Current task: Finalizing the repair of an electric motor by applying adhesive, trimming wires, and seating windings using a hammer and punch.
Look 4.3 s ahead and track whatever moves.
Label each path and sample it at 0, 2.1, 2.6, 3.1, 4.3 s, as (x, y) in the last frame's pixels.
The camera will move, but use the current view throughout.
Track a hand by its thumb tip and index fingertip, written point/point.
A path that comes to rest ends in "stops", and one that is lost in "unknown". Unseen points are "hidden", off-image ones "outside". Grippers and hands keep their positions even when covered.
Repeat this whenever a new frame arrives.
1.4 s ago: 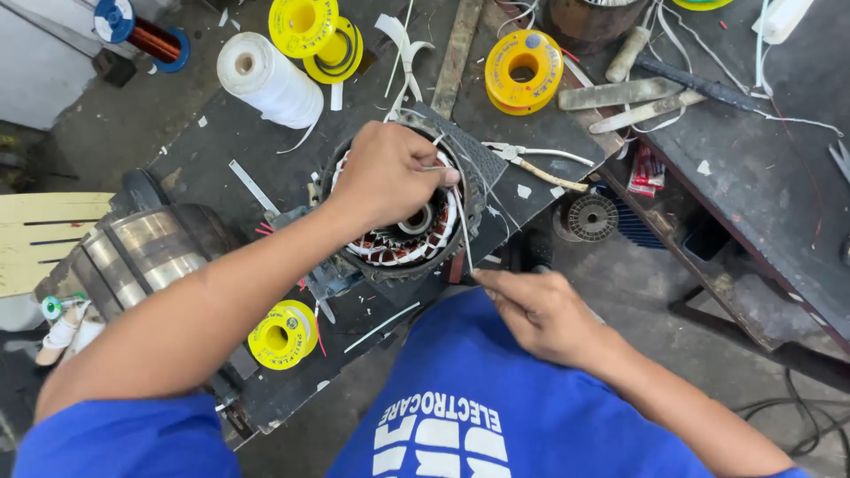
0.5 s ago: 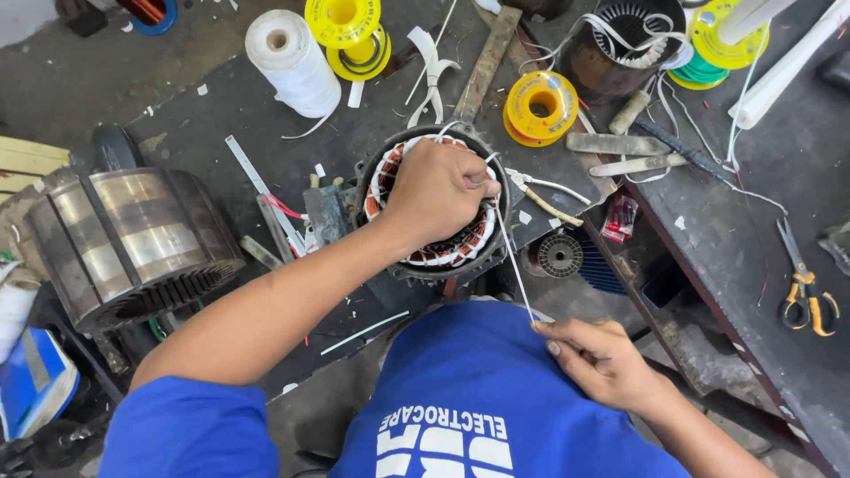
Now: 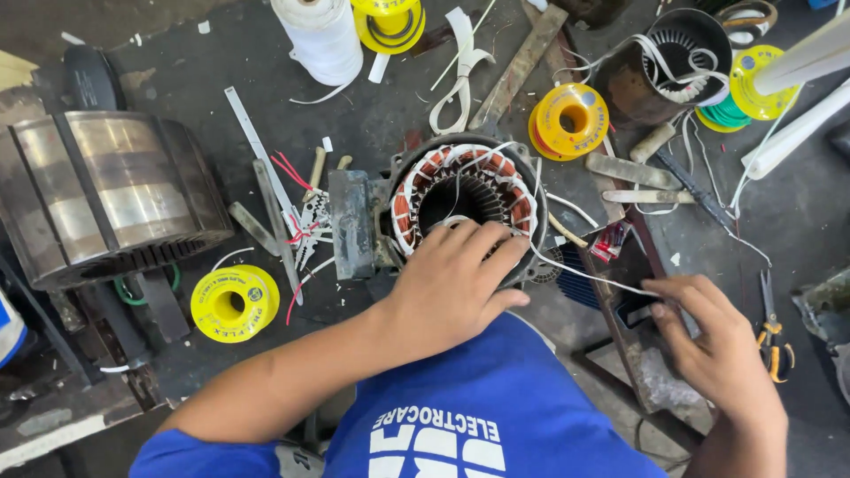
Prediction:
white lacing cord: (584, 275) (536, 245) stops
right hand: (660, 307)/(644, 287) (571, 301)/(570, 281) (592, 273)/(588, 254) (617, 250)/(607, 234) (663, 186)/(661, 174)

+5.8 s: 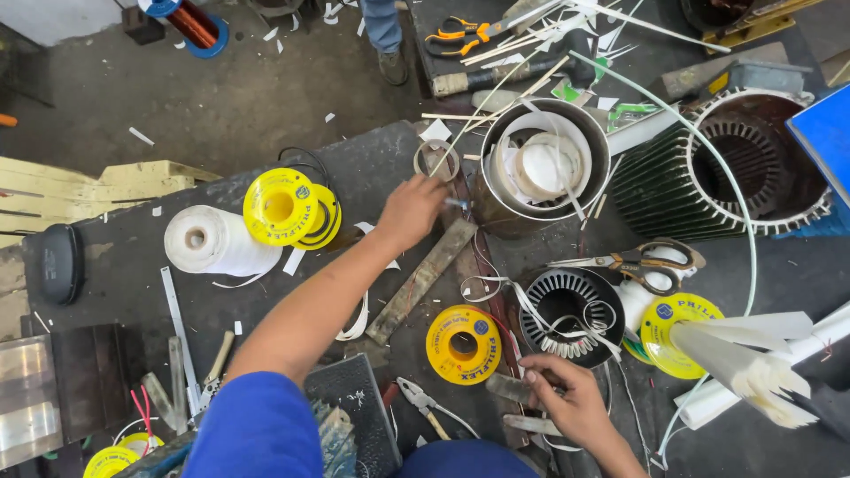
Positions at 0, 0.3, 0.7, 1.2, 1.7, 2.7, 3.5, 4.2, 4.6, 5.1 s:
small white glue bottle with green label: hidden (449, 243) (450, 338) outside outside outside outside outside outside outside
small blue bottle cap: (464, 204) (449, 196) (441, 273) (408, 458) outside outside outside outside outside outside
pliers with cream handles: (429, 406) (429, 406) (429, 406) (429, 406) (429, 406) (429, 406) (422, 423) outside outside outside
left hand: (445, 204)/(446, 196) (445, 228)/(464, 219) (451, 320)/(470, 301) outside/(394, 451) outside outside outside outside outside outside
right hand: (529, 377)/(519, 366) (513, 372)/(503, 361) (502, 376)/(491, 355) outside outside outside (441, 474)/(446, 443) outside outside outside

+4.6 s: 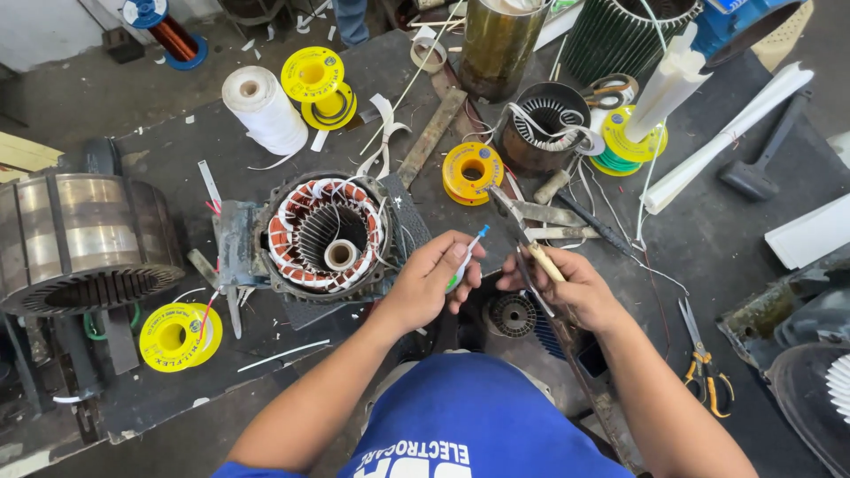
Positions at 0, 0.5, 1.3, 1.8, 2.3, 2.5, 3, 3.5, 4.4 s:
small white glue bottle with green label: (458, 272) (461, 248) (471, 251) (464, 253) (452, 256) (442, 271) (414, 288) (408, 291) (407, 208)
pliers with cream handles: (527, 244) (524, 255) (521, 263) (510, 264) (519, 239) (512, 236) (502, 242) (491, 224) (491, 224)
left hand: (462, 245)/(483, 255) (476, 236)/(479, 259) (482, 243)/(486, 256) (497, 256)/(471, 262) (486, 257)/(454, 266) (473, 274)/(450, 250) (443, 283)/(422, 250) (424, 292)/(394, 246) (273, 216)/(290, 192)
right hand: (544, 301)/(534, 280) (558, 306)/(550, 306) (553, 306)/(534, 296) (530, 300)/(527, 295) (530, 280)/(530, 268) (519, 268)/(519, 253) (515, 286)/(512, 255) (454, 258)/(450, 238) (408, 201)/(416, 182)

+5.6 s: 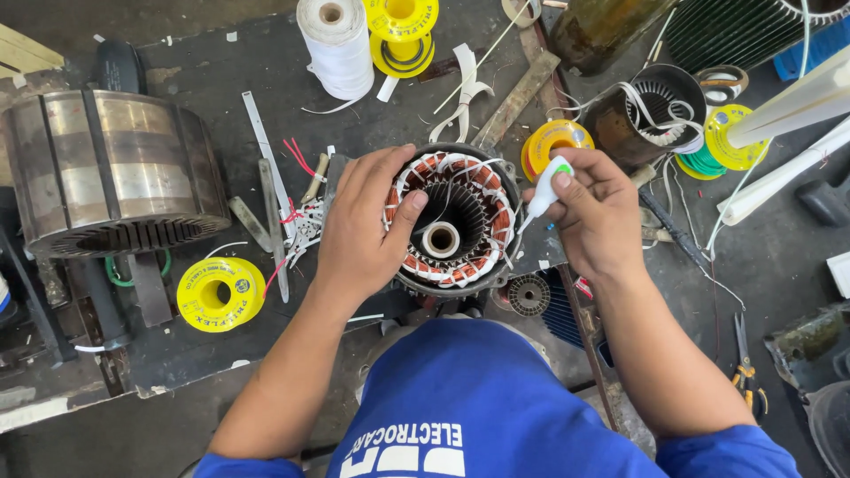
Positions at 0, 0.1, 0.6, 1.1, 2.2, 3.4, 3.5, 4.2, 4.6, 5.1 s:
small white glue bottle with green label: (549, 186) (553, 186) (568, 217) (583, 270) (575, 253) (581, 240) stops
small blue bottle cap: hidden hidden hidden hidden (552, 229) hidden hidden (618, 224) (625, 227) (597, 205)
pliers with cream handles: (588, 222) (588, 222) (588, 222) (588, 222) (586, 248) (661, 220) (662, 232) (657, 249) (663, 251) (639, 262)
left hand: (420, 192)/(413, 149) (420, 192)/(413, 149) (535, 290)/(531, 234) (613, 266)/(633, 250) (586, 247)/(602, 238) (590, 240)/(606, 231) (589, 243)/(606, 232) (599, 246)/(617, 237) (599, 246)/(617, 237) (589, 244)/(607, 233)
right hand: (557, 173)/(555, 156) (564, 172)/(558, 159) (581, 221)/(578, 220) (591, 275)/(596, 277) (602, 278)/(596, 264) (648, 267)/(658, 254) (660, 281)/(669, 270) (669, 290)/(677, 286) (678, 288)/(685, 287) (660, 306)/(656, 302)

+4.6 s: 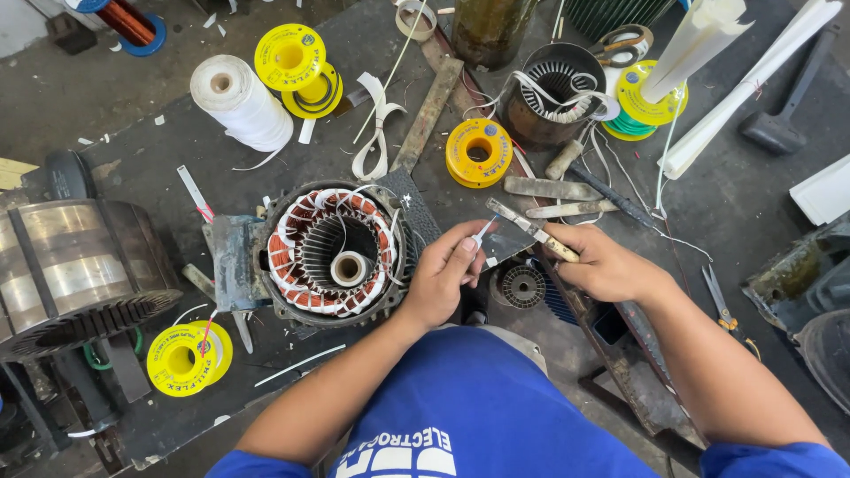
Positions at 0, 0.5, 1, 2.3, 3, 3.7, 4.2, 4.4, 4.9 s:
small white glue bottle with green label: (473, 246) (476, 241) (467, 219) (493, 215) stops
small blue bottle cap: (497, 216) (482, 199) (470, 185) hidden hidden hidden hidden hidden hidden
pliers with cream handles: (537, 232) (530, 245) (505, 213) (489, 216) stops
orange and black scissors: (726, 320) (726, 320) (726, 320) (726, 320) (726, 320) (723, 326) (790, 390) (791, 415) (606, 404)
left hand: (471, 241)/(494, 228) (471, 240)/(491, 225) (465, 217)/(469, 198) (528, 278)/(520, 246) (735, 331)/(733, 320) (703, 293)/(692, 294) (820, 343)/(828, 339) (817, 377)/(819, 371) (565, 380)/(574, 353)
right hand: (562, 265)/(561, 264) (560, 284)/(551, 282) (515, 238)/(508, 219) (581, 299)/(586, 277) (757, 397)/(773, 379) (727, 354)/(736, 334) (812, 420)/(768, 411) (829, 451)/(741, 403) (659, 458)/(591, 417)

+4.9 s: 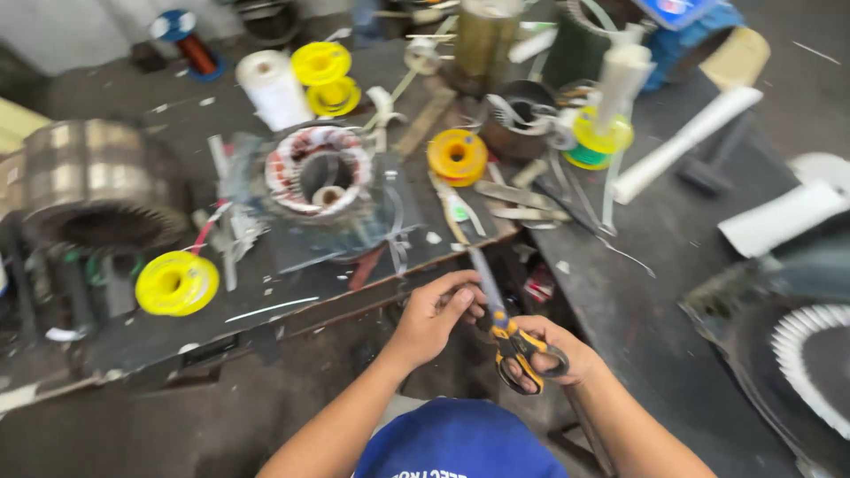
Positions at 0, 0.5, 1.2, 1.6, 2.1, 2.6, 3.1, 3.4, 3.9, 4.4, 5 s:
orange and black scissors: (505, 328) (441, 250) (457, 187) (398, 160) (414, 179) (453, 187) (427, 165) (409, 159) (401, 163) (403, 164) (394, 164)
white lacing cord: hidden hidden hidden (367, 204) (353, 222) (350, 217) (333, 208) (328, 211) stops
left hand: (468, 292)/(481, 280) (366, 263)/(368, 233) (419, 222)/(388, 216) (405, 233)/(374, 228) (336, 203)/(328, 205) (323, 210)/(322, 212) (323, 208)/(322, 218) (314, 214)/(321, 230) (312, 214)/(321, 224) stops
right hand: (536, 364)/(494, 343) (425, 289)/(429, 252) (463, 214)/(445, 191) (381, 185)/(383, 141) (408, 208)/(400, 166) (467, 209)/(450, 204) (445, 178)/(442, 181) (428, 168)/(431, 164) (418, 172)/(422, 167) (425, 174)/(426, 161) (410, 181)/(417, 165)

